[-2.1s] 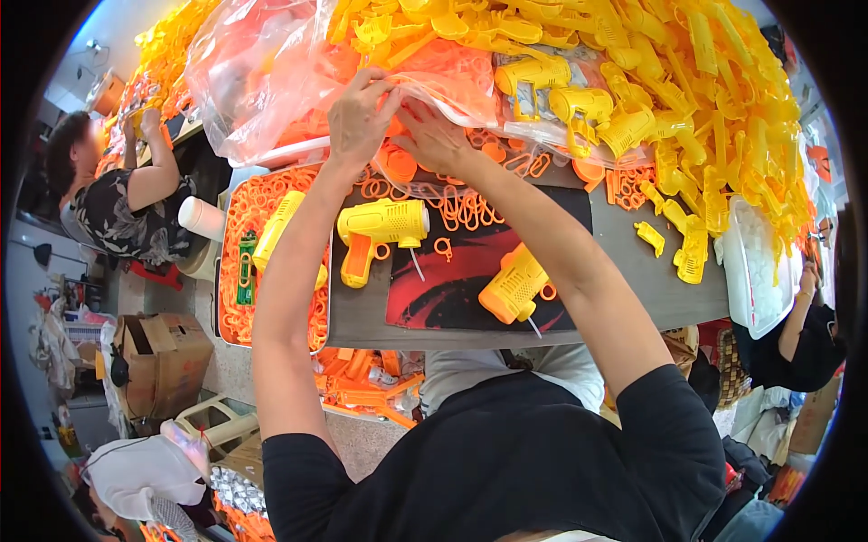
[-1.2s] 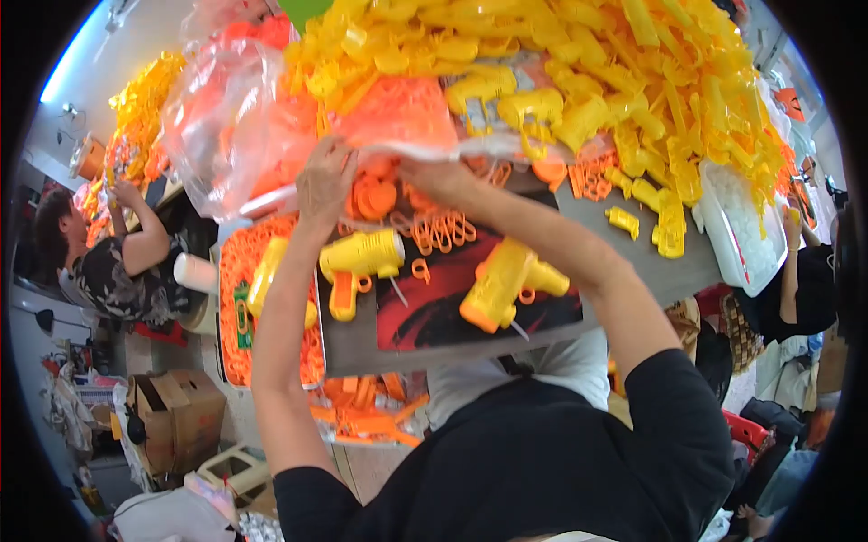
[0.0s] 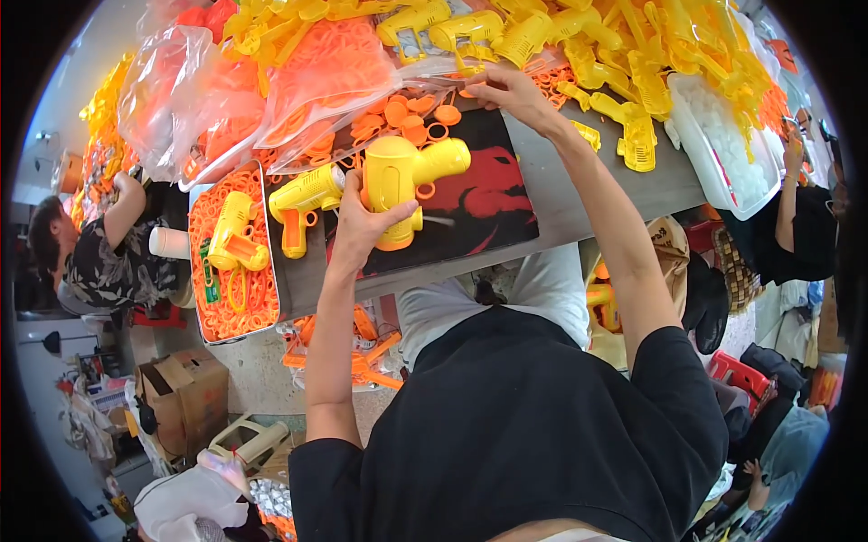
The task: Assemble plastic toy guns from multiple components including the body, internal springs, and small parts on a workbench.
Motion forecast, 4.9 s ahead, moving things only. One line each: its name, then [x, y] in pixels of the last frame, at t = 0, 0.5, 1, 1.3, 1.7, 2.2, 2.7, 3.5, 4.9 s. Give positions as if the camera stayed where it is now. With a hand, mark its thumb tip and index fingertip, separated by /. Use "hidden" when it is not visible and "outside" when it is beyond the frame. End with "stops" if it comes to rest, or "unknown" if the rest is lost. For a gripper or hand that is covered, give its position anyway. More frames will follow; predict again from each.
yellow toy gun with orange muzzle: [397, 180] [415, 174] [437, 183] [462, 195] [470, 202] [404, 246] [394, 226] [444, 182] [444, 204]
orange handle end cap: [469, 92] [507, 143] [499, 149] [527, 180] hidden hidden hidden hidden hidden
small orange ring: hidden hidden hidden hidden hidden hidden [440, 154] [464, 167] hidden
left hand: [414, 204]/[384, 173] [421, 184]/[404, 157] [441, 193]/[421, 162] [456, 210]/[439, 175] [485, 235]/[446, 182] [391, 224]/[381, 207] [400, 206]/[368, 185] [459, 182]/[412, 139] [423, 222]/[419, 185]
right hand: [472, 95]/[467, 91] [513, 124]/[498, 140] [502, 142]/[486, 142] [502, 153]/[483, 147] [489, 134]/[473, 179] [452, 185]/[454, 197] [447, 159]/[441, 158] [467, 186]/[459, 154] [463, 107]/[448, 99]

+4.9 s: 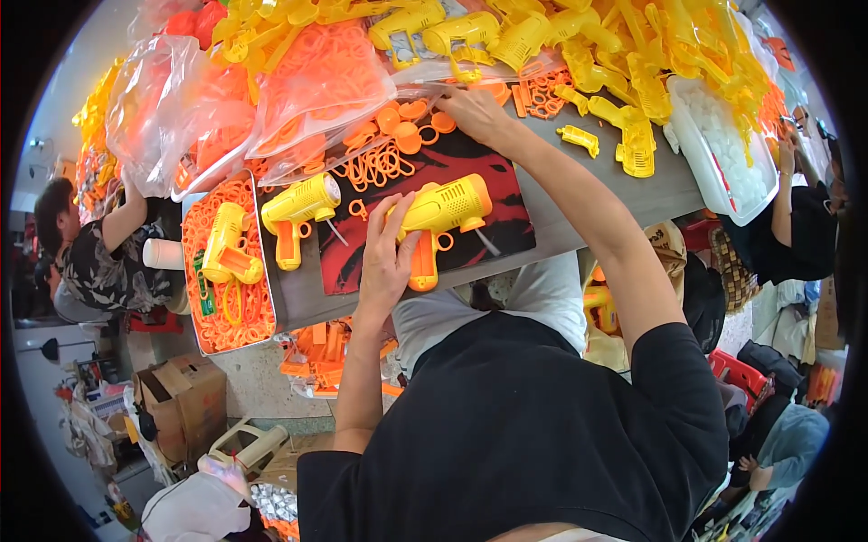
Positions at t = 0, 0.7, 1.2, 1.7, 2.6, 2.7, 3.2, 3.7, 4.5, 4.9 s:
yellow toy gun with orange muzzle: [437, 217] [439, 210] [460, 195] [470, 189] [449, 200] [452, 194] [454, 190] [476, 178] [468, 173] [468, 173]
orange oval loop: hidden hidden [483, 121] [526, 144] hidden hidden hidden hidden hidden hidden
small yellow plastic cover: [579, 140] [579, 140] [579, 140] [579, 140] [579, 140] [579, 140] [579, 140] [531, 131] [529, 123] [529, 123]
left hand: [416, 232]/[411, 195] [417, 226]/[411, 191] [440, 210]/[431, 176] [455, 205]/[441, 170] [410, 192]/[411, 176] [418, 189]/[421, 174] [423, 189]/[419, 175] [444, 179]/[439, 164] [371, 138]/[368, 129] [409, 86]/[414, 66]
right hand: [455, 111]/[440, 103] [450, 109]/[440, 100] [488, 112]/[479, 102] [527, 137]/[530, 134] [448, 178]/[450, 173] [450, 177]/[452, 171] [506, 162]/[505, 147] [541, 149]/[544, 123] [593, 122]/[594, 108] [453, 83]/[453, 63]

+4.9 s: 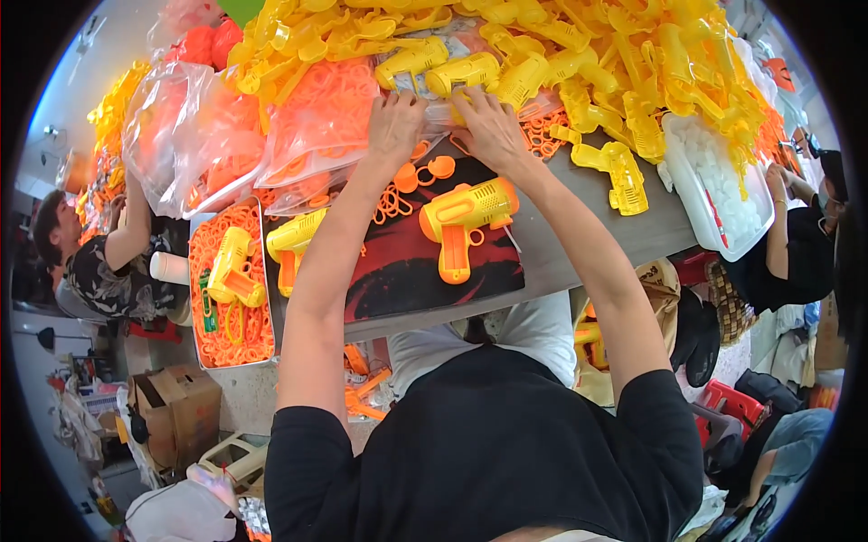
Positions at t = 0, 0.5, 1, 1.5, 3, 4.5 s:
yellow gun shell half: [462, 76] [474, 61] [480, 53] [482, 59] hidden [478, 76]
left hand: [418, 122]/[423, 103] [430, 99]/[428, 93] [427, 101]/[417, 99] [432, 85]/[427, 74] [437, 90]/[436, 80] [453, 175]/[466, 148]
right hand: [459, 122]/[460, 102] [467, 101]/[471, 85] [477, 84]/[472, 73] [453, 82]/[459, 78] [452, 54]/[452, 49] [534, 168]/[533, 160]

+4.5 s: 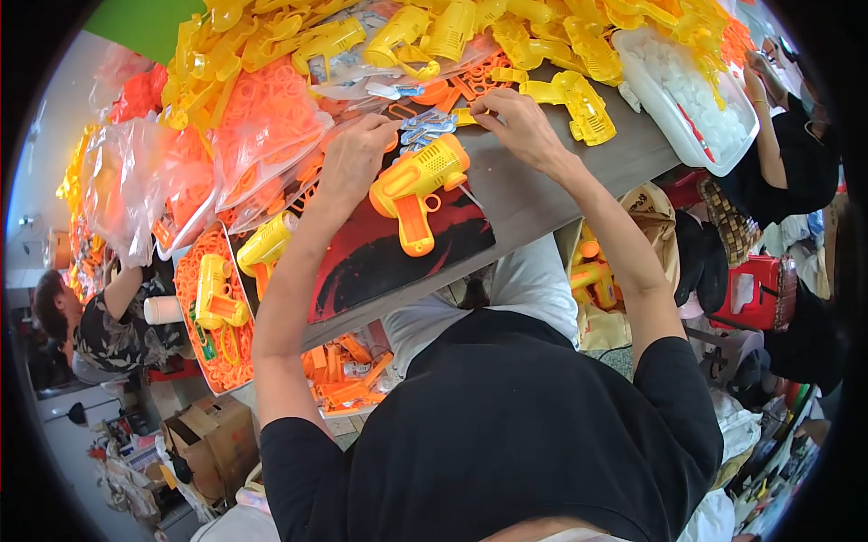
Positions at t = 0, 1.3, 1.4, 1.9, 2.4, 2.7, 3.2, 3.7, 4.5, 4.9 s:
yellow toy gun with orange muzzle: [416, 180] [416, 180] [416, 180] [422, 182] [423, 187] [419, 190] [423, 188] [417, 182] [404, 211] [405, 211]
blue label sticker: hidden [425, 149] [429, 158] [441, 160] [416, 176] [412, 182] [410, 182] [421, 171] hidden hidden
left hand: [393, 148]/[400, 118] [424, 157]/[417, 149] [415, 162]/[413, 156] [402, 199]/[389, 177] [407, 194]/[399, 177] [406, 199]/[399, 181] [408, 198]/[400, 181] [381, 208]/[363, 171] [410, 236]/[389, 184] [377, 193]/[389, 181]
right hand: [477, 119]/[475, 111] [434, 152]/[434, 149] [434, 154]/[432, 155] [454, 150]/[467, 151] [429, 167]/[445, 158] [436, 174]/[420, 167] [420, 168]/[416, 150] [428, 197]/[410, 154] [395, 108]/[397, 107] [407, 182]/[407, 177]

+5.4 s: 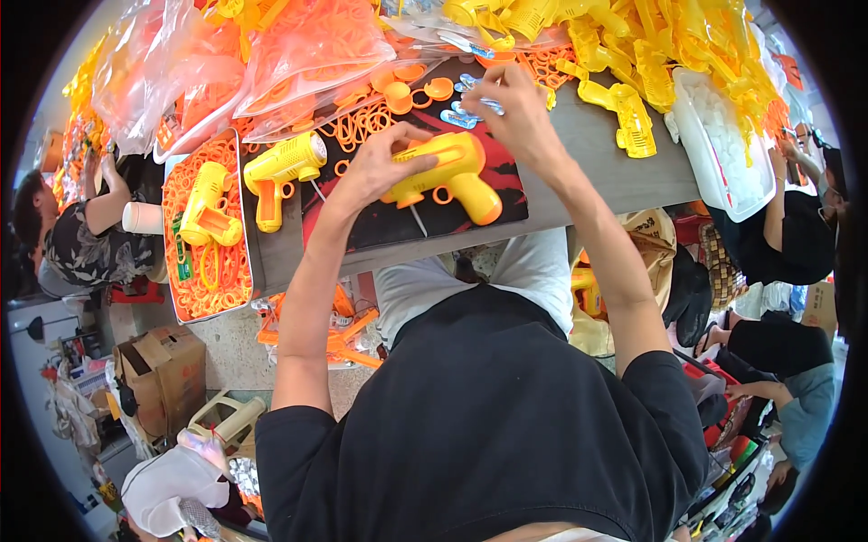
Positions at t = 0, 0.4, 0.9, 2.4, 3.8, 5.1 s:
yellow toy gun with orange muzzle: [437, 168] [380, 190] [382, 189] [463, 158] [483, 177] hidden
yellow toy gun with white nozzle: [282, 165] [282, 165] [282, 165] [282, 165] [282, 165] [238, 179]
blue label sticker: hidden hidden hidden [471, 144] [493, 173] hidden
left hand: [433, 158]/[426, 139] [378, 188]/[370, 168] [380, 186]/[372, 165] [454, 158]/[452, 140] [399, 162]/[406, 146] [247, 184]/[225, 161]
right hand: [463, 113]/[463, 106] [453, 108]/[442, 107] [442, 109]/[440, 101] [488, 138]/[498, 142] [511, 190]/[509, 145] [556, 89]/[556, 80]

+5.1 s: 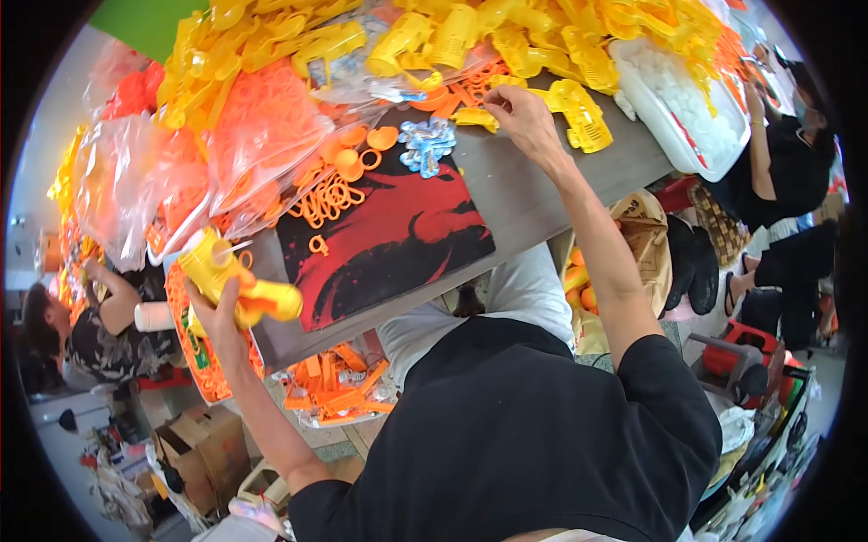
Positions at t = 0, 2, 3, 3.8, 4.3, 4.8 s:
yellow toy gun with white nozzle: [226, 275] [365, 226] [345, 244] [414, 201] [408, 190] [402, 190]
large orange muzzle ring: hidden hidden [470, 199] [437, 176] [433, 154] [420, 167]
left hand: [235, 278]/[212, 259] [368, 202]/[361, 193] [371, 254]/[327, 217] [436, 229]/[402, 174] [433, 216]/[397, 163] [430, 216]/[394, 162]
right hand: [495, 110]/[494, 102] [481, 243]/[477, 231] [468, 199]/[450, 178] [448, 203]/[410, 146] [434, 171]/[415, 139] [422, 178]/[399, 142]

